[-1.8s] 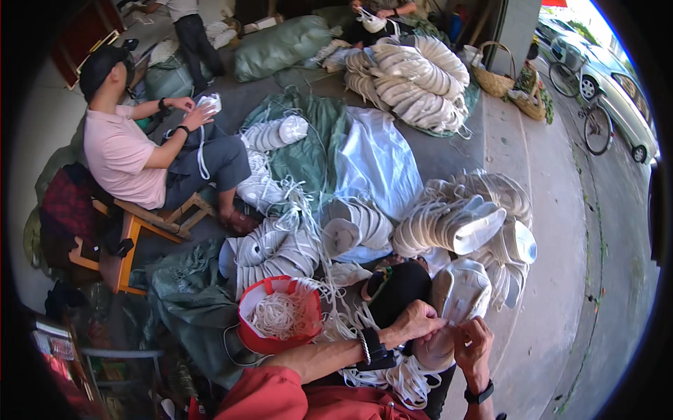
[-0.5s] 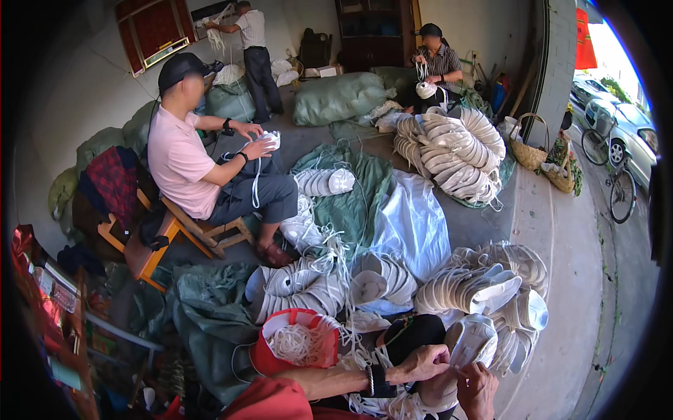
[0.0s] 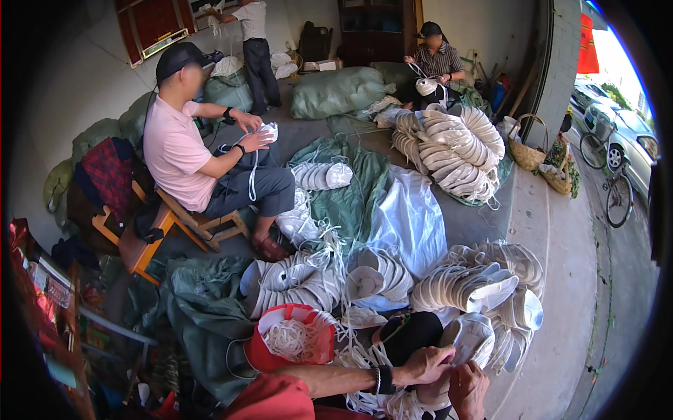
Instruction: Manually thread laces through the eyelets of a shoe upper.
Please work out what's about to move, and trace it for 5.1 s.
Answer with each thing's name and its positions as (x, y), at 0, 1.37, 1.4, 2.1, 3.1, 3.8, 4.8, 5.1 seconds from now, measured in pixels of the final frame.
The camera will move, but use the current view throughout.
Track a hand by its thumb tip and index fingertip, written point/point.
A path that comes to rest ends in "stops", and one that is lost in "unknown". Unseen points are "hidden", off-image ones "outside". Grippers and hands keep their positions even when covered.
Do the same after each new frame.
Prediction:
white shoe upper: (463, 349) (462, 357) stops
flat white shoelace: (450, 364) (445, 367) (445, 367) (419, 348) (414, 342) (449, 359) (450, 363) (453, 367)
left hand: (449, 365)/(448, 357) (437, 366)/(436, 362) (437, 366)/(436, 362) (400, 334)/(397, 325) (358, 315)/(356, 316) (421, 369)/(429, 345) (404, 342)/(404, 341) (425, 365)/(420, 372)
right hand: (456, 370)/(458, 373) (450, 375)/(454, 366) (450, 375)/(455, 366) (443, 371)/(446, 364) (446, 376)/(450, 367) (466, 386)/(478, 372) (487, 386)/(488, 379) (510, 391)/(514, 374)

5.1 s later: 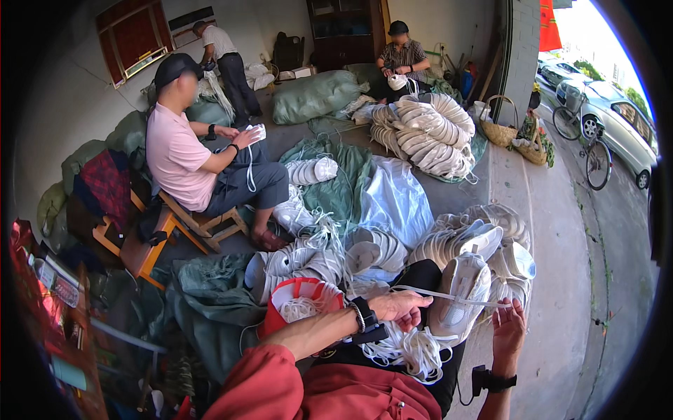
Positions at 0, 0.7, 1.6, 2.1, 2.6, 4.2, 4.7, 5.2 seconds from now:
left hand: (431, 300)/(427, 311) (377, 251)/(383, 255) (278, 254)/(279, 255) (259, 262)/(261, 260) (236, 267)/(239, 263) (180, 279)/(186, 277) (176, 282)/(178, 279) (175, 281)/(179, 279)
right hand: (516, 313)/(515, 299) (537, 324)/(533, 314) (553, 335)/(550, 328) (560, 341)/(558, 334) (574, 348)/(572, 342) (587, 380)/(587, 377) (588, 399)/(588, 399) (581, 406)/(586, 399)

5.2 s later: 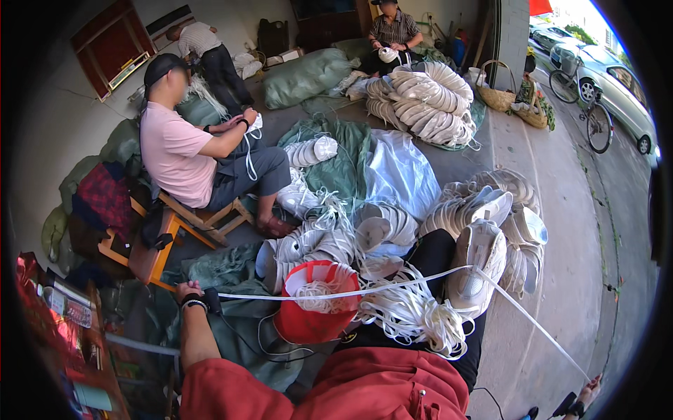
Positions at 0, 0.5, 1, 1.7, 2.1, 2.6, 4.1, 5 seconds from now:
flat white shoelace: (469, 267) (469, 267) (469, 267) (462, 269) (469, 269) (471, 270) (459, 278) (465, 280)
left hand: (185, 282)/(189, 279) (188, 278)/(192, 278) (282, 224)/(284, 227) (453, 266)/(449, 271) (452, 270)/(447, 276) (453, 273)/(450, 278) (459, 279)/(456, 283) (464, 284)/(460, 284)
right hand: (599, 376)/(604, 369) (598, 376)/(600, 370) (594, 391)/(595, 388) (559, 366)/(558, 366) (495, 276)/(491, 277) (487, 279)/(484, 279) (467, 268)/(470, 260) (471, 280)/(472, 276)

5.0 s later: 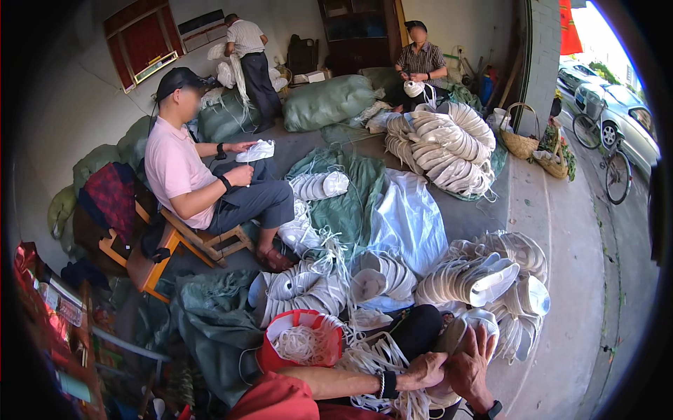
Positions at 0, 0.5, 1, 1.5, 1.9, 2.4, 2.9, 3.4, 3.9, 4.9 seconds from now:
flat white shoelace: (446, 361) (444, 362) (446, 361) (456, 354) (453, 352) (454, 358) (473, 356) (460, 382) (465, 364) (473, 359)
left hand: (444, 366)/(441, 364) (445, 360)/(450, 347) (441, 364)/(447, 352) (442, 366)/(443, 355) (444, 366)/(442, 358) (444, 368)/(442, 360) (472, 363)/(467, 360) outside (462, 354)/(466, 354) (466, 364)/(465, 367)
right hand: (450, 366)/(453, 361) (449, 362)/(451, 351) (448, 362)/(453, 356) (448, 363)/(451, 358) (448, 362)/(452, 356) (467, 344)/(472, 340) (485, 358)/(487, 356) (471, 366)/(474, 363) (469, 376)/(473, 367) (471, 381)/(472, 367)

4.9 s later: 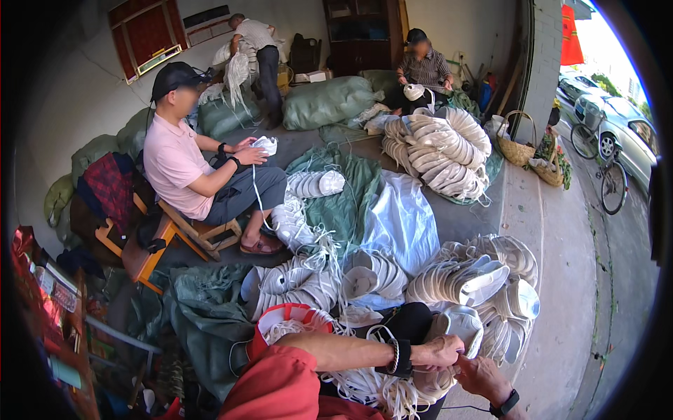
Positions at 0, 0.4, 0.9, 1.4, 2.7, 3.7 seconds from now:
white shoe upper: (450, 344) (449, 344) (449, 343) (447, 342) (446, 350) (451, 358)
flat white shoelace: (460, 356) (461, 359) (462, 355) (460, 355) (418, 324) (424, 360)
left hand: (452, 361)/(452, 364) (451, 363)/(452, 357) (452, 361)/(452, 362) (446, 359)/(446, 358) (393, 284)/(391, 285) (425, 324)/(442, 342)
right hand: (457, 378)/(458, 364) (456, 376)/(457, 366) (456, 372)/(459, 365) (456, 367)/(460, 364) (457, 362)/(459, 362) (431, 381)/(430, 376)

